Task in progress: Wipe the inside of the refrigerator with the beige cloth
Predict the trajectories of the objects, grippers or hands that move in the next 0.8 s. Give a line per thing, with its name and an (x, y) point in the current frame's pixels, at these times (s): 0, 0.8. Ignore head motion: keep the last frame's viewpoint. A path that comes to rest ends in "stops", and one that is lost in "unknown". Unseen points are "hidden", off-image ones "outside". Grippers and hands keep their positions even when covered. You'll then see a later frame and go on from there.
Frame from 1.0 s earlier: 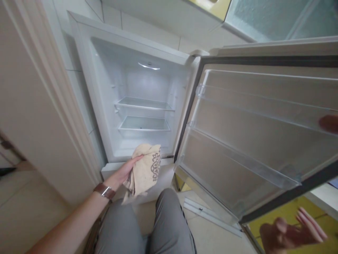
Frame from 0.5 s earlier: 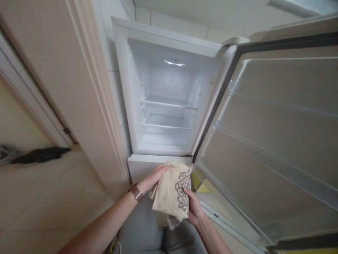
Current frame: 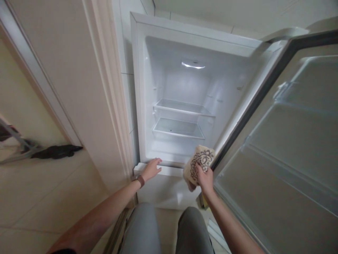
beige patterned cloth: (187, 180) (188, 152)

